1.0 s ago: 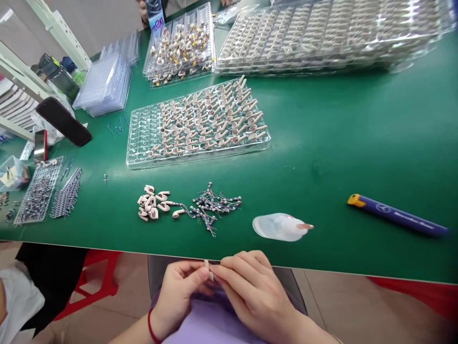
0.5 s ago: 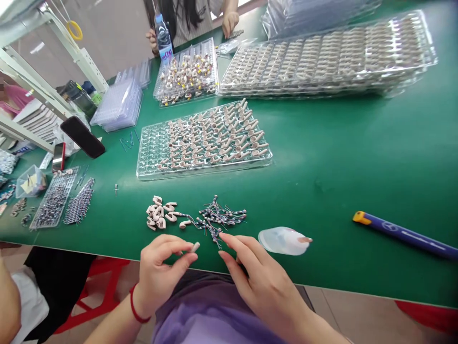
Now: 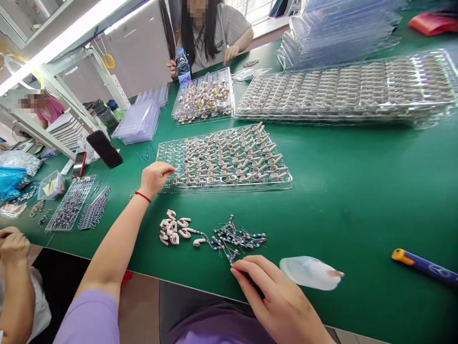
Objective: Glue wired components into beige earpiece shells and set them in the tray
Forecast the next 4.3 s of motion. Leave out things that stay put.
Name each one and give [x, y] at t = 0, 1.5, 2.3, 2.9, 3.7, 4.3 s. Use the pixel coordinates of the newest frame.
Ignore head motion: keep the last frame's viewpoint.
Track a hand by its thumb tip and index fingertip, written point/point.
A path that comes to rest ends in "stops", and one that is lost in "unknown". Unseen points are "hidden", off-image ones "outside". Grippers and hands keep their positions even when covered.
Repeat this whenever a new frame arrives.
beige earpiece shell: hidden [204, 264] hidden hidden [217, 293] [226, 299]
small wired component: [233, 263] hidden [230, 286] [235, 303] [236, 299] [248, 300]
left hand: [172, 170]/[175, 172] [201, 266]/[211, 262] [211, 287]/[219, 278] [237, 315]/[229, 299] [221, 304]/[223, 303] [230, 300]/[222, 290]
right hand: [240, 270]/[233, 270] [250, 275]/[227, 271] [240, 285]/[234, 293] [239, 307]/[240, 313] [251, 305]/[251, 317] [276, 312]/[265, 313]

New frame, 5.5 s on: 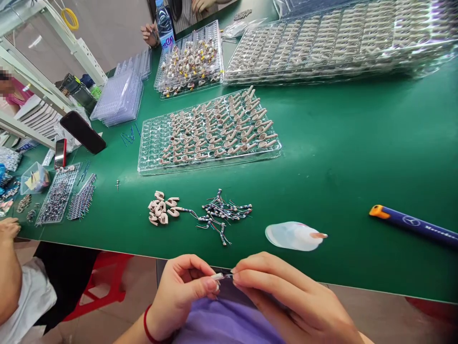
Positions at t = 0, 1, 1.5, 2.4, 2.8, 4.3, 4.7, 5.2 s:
translucent glue bottle: [295, 236] [295, 236] [295, 236] [268, 274] [265, 280] [293, 233] stops
beige earpiece shell: [218, 278] [223, 286] [225, 289] [206, 249] [206, 249] [218, 283] [221, 284] [221, 278]
left hand: [220, 283]/[212, 278] [228, 292]/[223, 287] [233, 295]/[227, 292] [201, 250]/[207, 253] [202, 250]/[207, 253] [221, 287]/[220, 283] [224, 281]/[223, 288] [225, 276]/[225, 286]
right hand: [252, 283]/[236, 288] [234, 284]/[229, 289] [232, 287]/[227, 295] [261, 277]/[258, 253] [258, 281]/[248, 262] [278, 285]/[276, 281] [236, 283]/[223, 283] [235, 279]/[224, 283]

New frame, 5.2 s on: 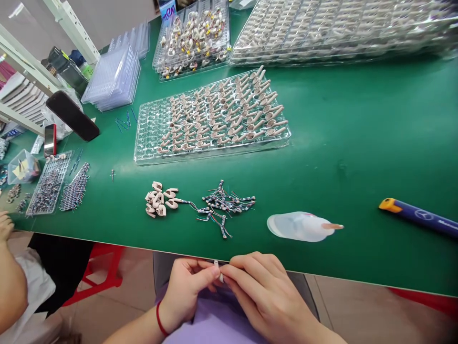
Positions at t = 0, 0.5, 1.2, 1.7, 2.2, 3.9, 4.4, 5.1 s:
beige earpiece shell: [218, 270] [219, 269] [220, 272] [226, 273] [202, 239] [155, 133] hidden hidden
small wired component: hidden hidden hidden hidden hidden hidden [239, 211] [258, 231]
left hand: [222, 269]/[222, 278] [223, 268]/[222, 274] [223, 274]/[221, 270] [223, 281]/[228, 276] [200, 243]/[202, 242] [157, 134]/[159, 128] [176, 188]/[174, 189] [171, 205]/[175, 207]
right hand: [234, 272]/[222, 276] [233, 271]/[221, 275] [236, 274]/[223, 275] [241, 277]/[228, 277] [250, 270]/[235, 268] unknown

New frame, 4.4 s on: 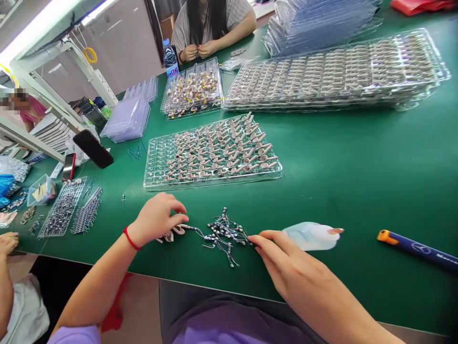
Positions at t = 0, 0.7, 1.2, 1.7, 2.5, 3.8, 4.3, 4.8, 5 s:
beige earpiece shell: hidden hidden [188, 219] [214, 248] hidden hidden hidden hidden hidden
small wired component: [248, 240] [268, 261] [266, 259] [267, 261] [254, 298] [262, 272] [250, 268] [152, 227] [123, 205]
left hand: [186, 214]/[184, 214] [181, 230]/[185, 233] [182, 221]/[186, 223] [212, 259]/[212, 255] [256, 302]/[252, 289] [216, 266]/[220, 262] [220, 299]/[227, 289] [126, 218]/[130, 219] [120, 202]/[120, 202]
right hand: [264, 249]/[248, 238] [280, 266]/[271, 262] [280, 263]/[271, 261] [285, 273]/[273, 268] [263, 299]/[257, 301] [276, 277]/[273, 276] [260, 275]/[257, 273] [151, 225]/[151, 226] [118, 208]/[120, 203]

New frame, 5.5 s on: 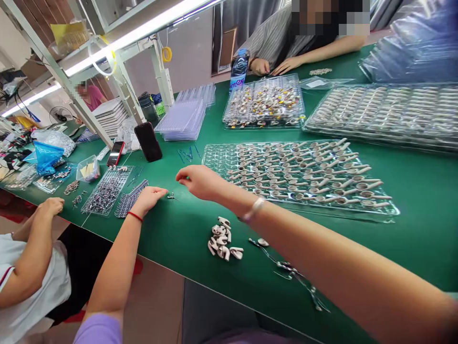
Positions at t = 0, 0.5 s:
left hand: [170, 190]/[169, 194] [261, 266]/[271, 268]
right hand: [178, 183]/[177, 182] [422, 323]/[379, 306]

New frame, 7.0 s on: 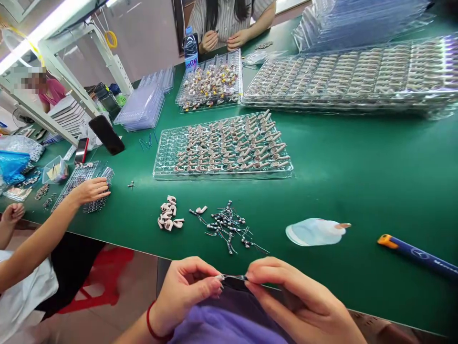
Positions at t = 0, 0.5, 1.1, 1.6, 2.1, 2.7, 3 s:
beige earpiece shell: [219, 281] [220, 281] [230, 289] [229, 292] [227, 298] [229, 302] [230, 304]
small wired component: [240, 278] [239, 280] [238, 288] [236, 292] [237, 290] [240, 294] hidden
left hand: [223, 283]/[221, 281] [224, 285]/[222, 284] [233, 292]/[232, 292] [231, 296]/[231, 297] [232, 289]/[239, 304] [234, 292]/[235, 302] [236, 295]/[234, 304]
right hand: [252, 283]/[252, 287] [253, 285]/[249, 291] [245, 288]/[239, 292] [245, 293]/[237, 296] [245, 289]/[239, 295] [245, 292]/[239, 294] [240, 294]/[243, 306]

